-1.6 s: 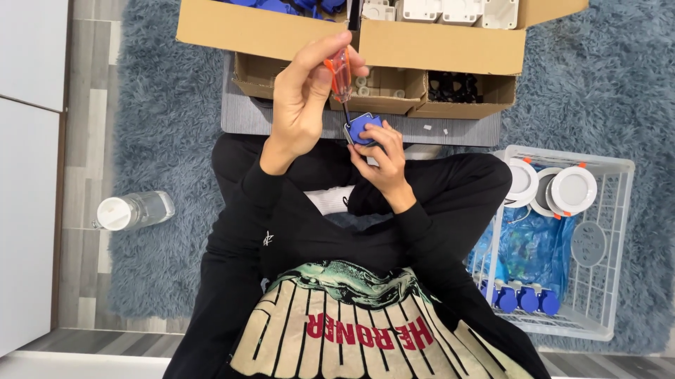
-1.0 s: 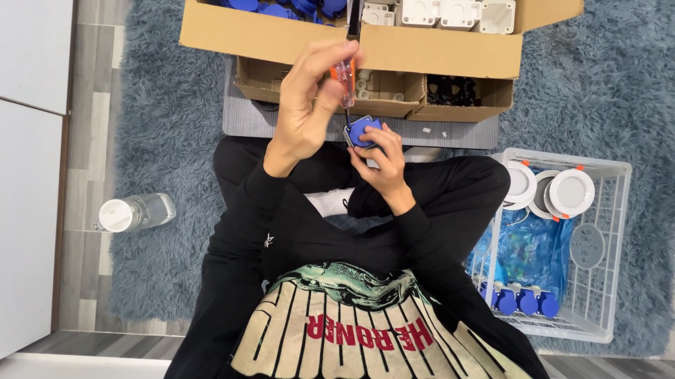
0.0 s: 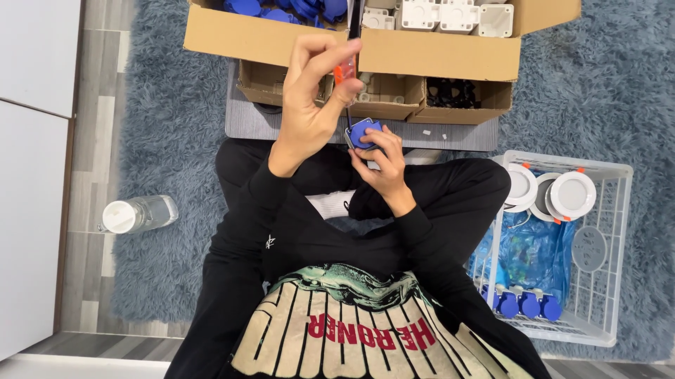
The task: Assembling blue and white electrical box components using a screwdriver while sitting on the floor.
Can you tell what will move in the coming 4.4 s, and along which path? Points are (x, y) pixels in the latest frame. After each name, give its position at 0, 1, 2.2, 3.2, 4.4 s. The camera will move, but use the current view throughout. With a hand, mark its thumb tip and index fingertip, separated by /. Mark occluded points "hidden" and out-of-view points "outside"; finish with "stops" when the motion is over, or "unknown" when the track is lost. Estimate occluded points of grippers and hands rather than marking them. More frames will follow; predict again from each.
left hand: (363, 81)/(359, 44) (349, 81)/(357, 48) (360, 86)/(351, 45) (341, 74)/(347, 38) (359, 83)/(356, 41)

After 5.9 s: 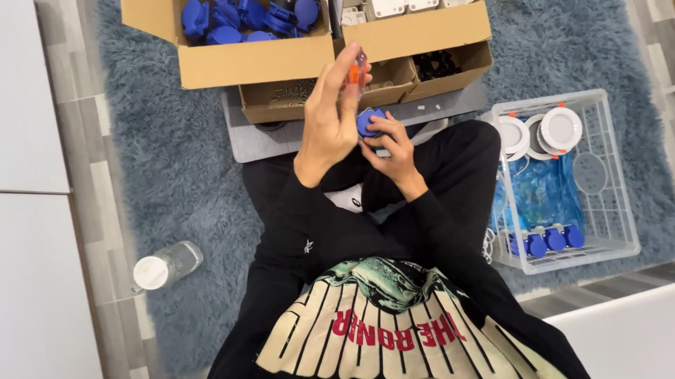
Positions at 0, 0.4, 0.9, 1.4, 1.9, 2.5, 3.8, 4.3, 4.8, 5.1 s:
orange-handled screwdriver: (356, 77) (351, 79) (348, 115) (395, 240) (385, 250) (329, 196) stops
white electrical socket box with blue cover: (371, 123) (366, 125) (360, 126) (355, 128) (358, 120) (379, 174) (382, 189) stops
left hand: (364, 87)/(359, 48) (354, 90)/(344, 48) (364, 125)/(337, 77) (394, 245)/(406, 238) (378, 253)/(390, 253) (354, 200)/(364, 187) (387, 209)/(373, 173) (378, 199)/(371, 177) (372, 194)/(370, 172) (386, 206)/(372, 170)
right hand: (363, 142)/(370, 145) (358, 143)/(366, 147) (351, 142)/(358, 144) (341, 140)/(348, 122) (348, 130)/(344, 117) (373, 182)/(378, 158) (388, 198)/(383, 175) (383, 213)/(380, 170) (387, 206)/(383, 174) (387, 203)/(384, 168)

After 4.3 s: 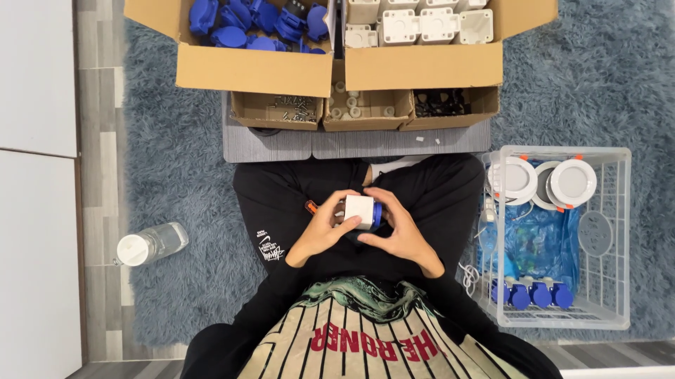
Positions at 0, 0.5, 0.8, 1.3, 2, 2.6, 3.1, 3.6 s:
white electrical socket box with blue cover: (362, 213) (362, 212) (364, 213) (361, 214) (363, 212) (371, 217) (377, 205) (379, 215)
left hand: (358, 221)/(357, 195) (352, 215)/(357, 191) (363, 229)/(358, 190) (356, 220)/(359, 195) (356, 214)/(361, 196) (365, 223)/(364, 192) (375, 233)/(370, 195) (371, 224)/(369, 199)
right hand: (360, 236)/(367, 192) (366, 228)/(369, 196) (366, 226)/(371, 189) (362, 234)/(367, 196) (364, 230)/(367, 206) (370, 229)/(374, 202) (386, 212)/(387, 187) (388, 232)/(389, 195)

